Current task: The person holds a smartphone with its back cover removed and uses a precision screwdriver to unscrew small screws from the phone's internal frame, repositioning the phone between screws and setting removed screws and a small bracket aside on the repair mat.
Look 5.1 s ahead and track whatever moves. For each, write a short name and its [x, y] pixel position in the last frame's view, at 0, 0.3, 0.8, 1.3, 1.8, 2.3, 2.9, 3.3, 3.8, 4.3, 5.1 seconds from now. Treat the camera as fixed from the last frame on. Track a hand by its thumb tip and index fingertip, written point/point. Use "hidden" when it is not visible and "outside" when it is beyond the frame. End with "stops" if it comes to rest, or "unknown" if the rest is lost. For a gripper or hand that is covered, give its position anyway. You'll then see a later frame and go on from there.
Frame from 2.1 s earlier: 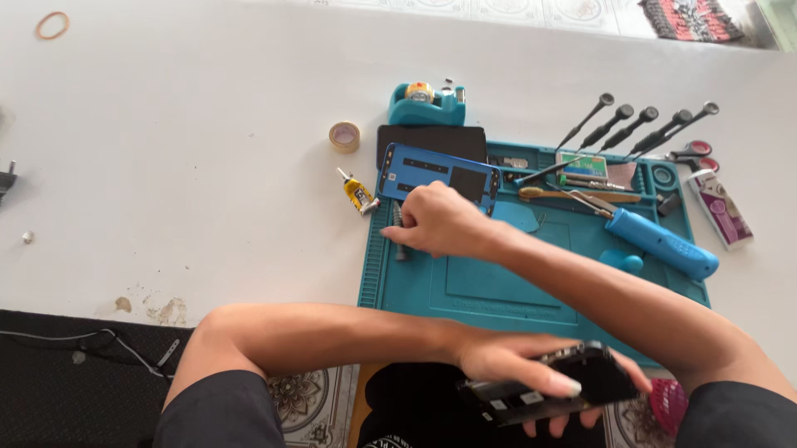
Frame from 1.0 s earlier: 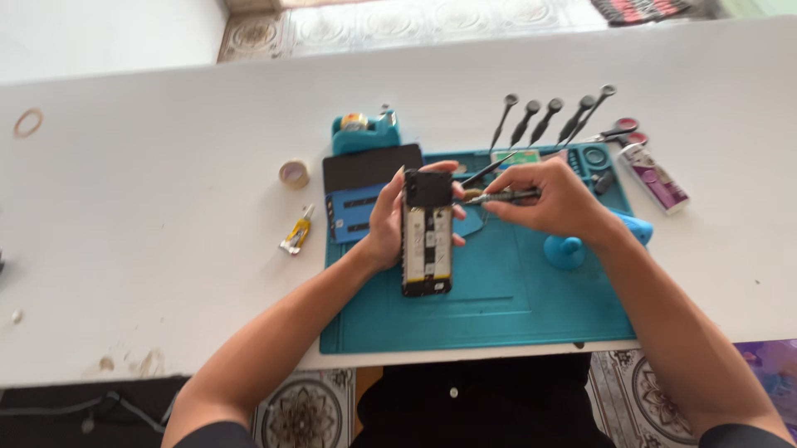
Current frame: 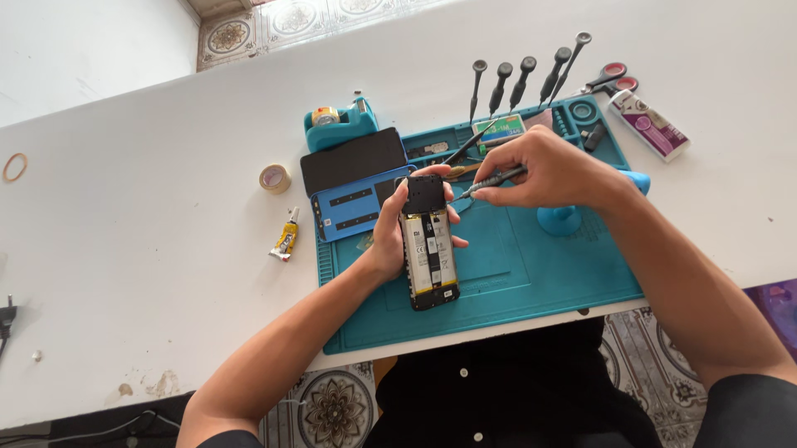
gray precision screwdriver: [494, 180] [494, 185] [485, 192] [487, 188] [487, 187] [489, 183] [501, 174] [494, 183] [495, 182] [518, 171] [524, 180]
left hand: [402, 186]/[448, 168] [403, 185]/[445, 166] [403, 182]/[438, 165] [408, 181]/[442, 164] [408, 180]/[442, 165] [409, 179]/[441, 165] [412, 179]/[445, 165] [414, 179]/[447, 165] [414, 177]/[447, 165] [415, 178]/[447, 164] [437, 184]/[464, 178]
right hand: [480, 200]/[480, 190] [479, 200]/[496, 195] [473, 218]/[469, 187] [479, 213]/[472, 163] [475, 207]/[468, 160] [476, 203]/[471, 151] [491, 191]/[497, 179] [483, 201]/[487, 185] [482, 201]/[488, 185] [508, 189]/[514, 173] [508, 194]/[522, 182]

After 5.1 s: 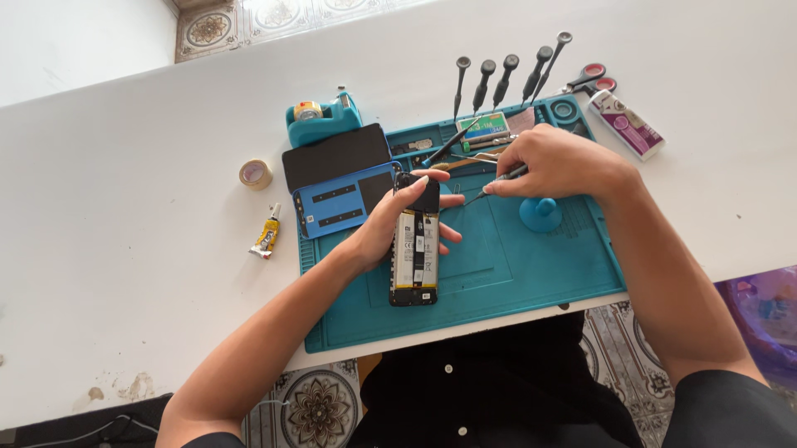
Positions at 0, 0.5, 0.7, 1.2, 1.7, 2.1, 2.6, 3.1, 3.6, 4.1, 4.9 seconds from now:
black smartphone with exposed battery: [416, 240] [415, 241] [415, 240] [414, 240] [418, 239] [421, 239] [416, 239] [413, 239] [412, 237] [408, 236] [400, 240]
gray precision screwdriver: [507, 178] [507, 175] [496, 169] [451, 193] [458, 192] [462, 189] [458, 199] [454, 200] [449, 202] [442, 191] [428, 185]
left hand: [421, 181]/[447, 176] [420, 183]/[448, 176] [416, 179]/[449, 176] [391, 168]/[452, 176] [385, 165]/[443, 175] [386, 170]/[444, 178] [378, 174]/[434, 178] [375, 173]/[430, 176] [371, 171]/[429, 177] [363, 170]/[423, 175] [353, 172]/[412, 177]
right hand: [491, 192]/[505, 180] [492, 190]/[504, 178] [483, 185]/[489, 180] [445, 209]/[441, 198] [450, 202]/[451, 198] [454, 202]/[452, 193] [450, 216]/[439, 192] [448, 212]/[432, 196] [441, 218]/[430, 201] [426, 205]/[428, 194] [419, 206]/[412, 151]

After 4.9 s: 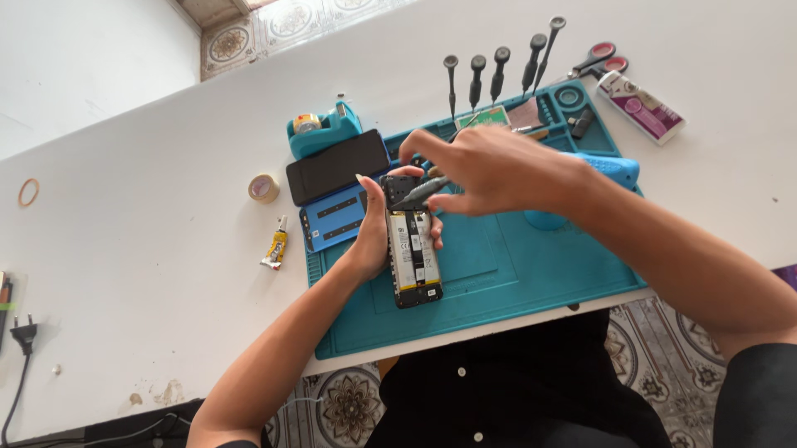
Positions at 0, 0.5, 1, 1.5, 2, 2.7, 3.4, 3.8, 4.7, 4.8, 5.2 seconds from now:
black smartphone with exposed battery: [411, 241] [421, 239] [427, 236] [428, 236] [428, 236] [423, 241] [424, 241] [424, 241] [420, 240] stops
gray precision screwdriver: [432, 187] [447, 186] [455, 186] [456, 186] [518, 162] [509, 171] [511, 166] [511, 170] [503, 144] [501, 141] [492, 150]
left hand: [360, 179]/[421, 177] [369, 180]/[430, 176] [379, 178]/[438, 175] [379, 177]/[439, 174] [386, 176]/[440, 169] [393, 176]/[444, 175] [395, 176]/[446, 176] [395, 177]/[446, 177] [382, 163]/[462, 179] [386, 161]/[463, 174] [387, 163]/[459, 167]
right hand: [424, 209]/[414, 153] [447, 206]/[437, 153] [452, 203]/[450, 173] [450, 210]/[458, 187] [500, 183]/[512, 163] [494, 190]/[508, 175] [498, 188]/[512, 171] [497, 189]/[509, 173] [492, 160]/[506, 151] [491, 155]/[500, 149] [487, 164]/[493, 155]

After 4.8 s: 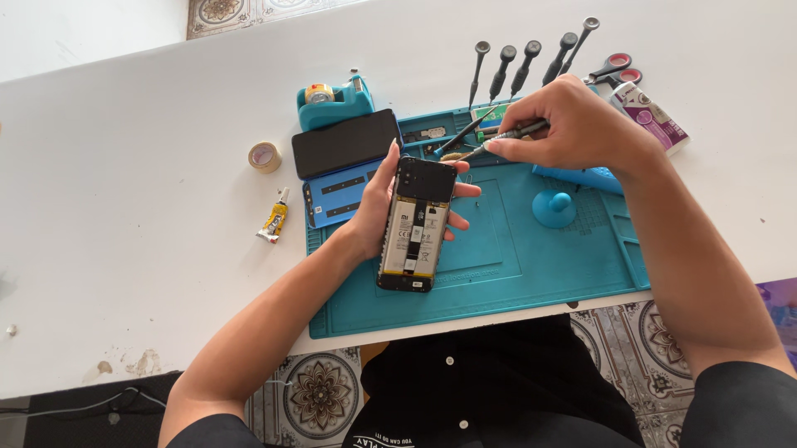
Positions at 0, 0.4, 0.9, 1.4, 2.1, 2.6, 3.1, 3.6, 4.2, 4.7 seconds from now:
gray precision screwdriver: [509, 137] [501, 145] [511, 137] [500, 145] [480, 170] [480, 167] [476, 169] [475, 167] [481, 161] [484, 161]
left hand: [392, 144]/[466, 166] [393, 146]/[463, 160] [390, 142]/[465, 160] [394, 144]/[464, 160] [391, 147]/[453, 169] [386, 149]/[444, 172] stops
right hand: [499, 150]/[507, 145] [494, 158]/[500, 150] [506, 153]/[515, 141] [492, 162]/[504, 150] [471, 184]/[473, 165] [454, 177]/[485, 169] [478, 169]/[446, 161] [458, 183]/[457, 160] [470, 178]/[470, 131] [472, 180]/[472, 128]

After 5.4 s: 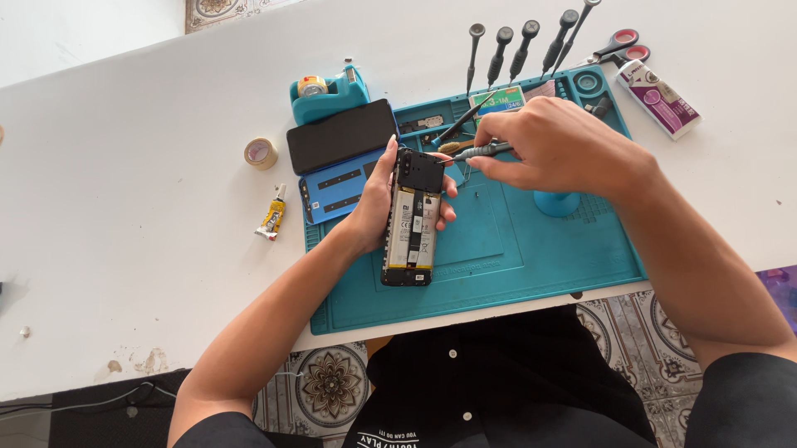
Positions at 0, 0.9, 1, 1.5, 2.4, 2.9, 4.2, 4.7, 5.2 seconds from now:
gray precision screwdriver: [483, 151] [508, 163] [508, 163] [514, 154] [483, 142] [486, 136] [470, 152] [466, 161] [466, 158]
left hand: [388, 139]/[453, 163] [373, 137]/[450, 162] [373, 138]/[450, 163] [375, 139]/[451, 166] [393, 138]/[464, 158] [390, 140]/[462, 155] [389, 142]/[445, 179] [391, 142]/[439, 188] [389, 146]/[437, 188]
right hand: [481, 168]/[488, 147] [494, 180]/[509, 165] [494, 180]/[507, 165] [502, 169]/[515, 154] [480, 160]/[482, 143] [480, 153]/[485, 139] [454, 164]/[464, 149] [461, 169]/[443, 159] [445, 175]/[461, 161]

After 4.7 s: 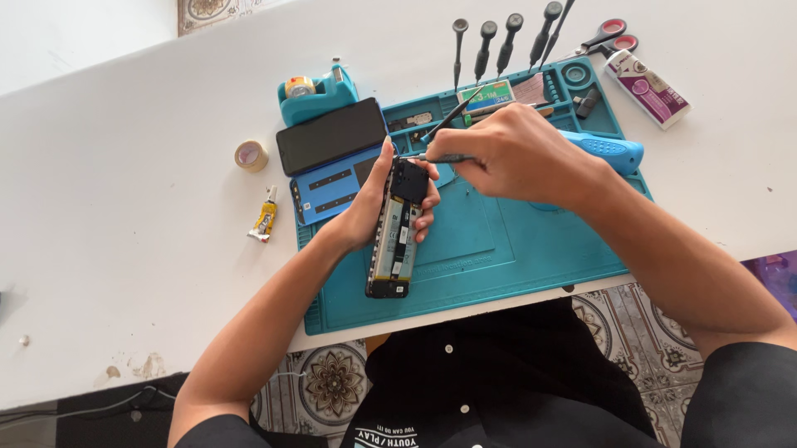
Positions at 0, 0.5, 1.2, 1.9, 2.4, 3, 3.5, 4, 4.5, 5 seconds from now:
gray precision screwdriver: [457, 157] [457, 154] [451, 159] [455, 154] [455, 152] [503, 151] [497, 158] [500, 155] [503, 132] [454, 158]
left hand: [382, 141]/[432, 185] [380, 145]/[430, 185] [380, 139]/[422, 198] [383, 142]/[436, 183] [384, 142]/[435, 181] [389, 143]/[434, 168] [394, 144]/[438, 166] [395, 146]/[441, 168] [395, 146]/[440, 169] [392, 145]/[436, 175]
right hand: [452, 166]/[434, 156] [436, 172]/[452, 158] [438, 168]/[441, 147] [453, 183]/[452, 125] [457, 179]/[452, 125] [494, 169]/[501, 148] [487, 177]/[499, 160] [487, 173]/[504, 158] [493, 144]/[506, 129] [451, 176]/[446, 154]

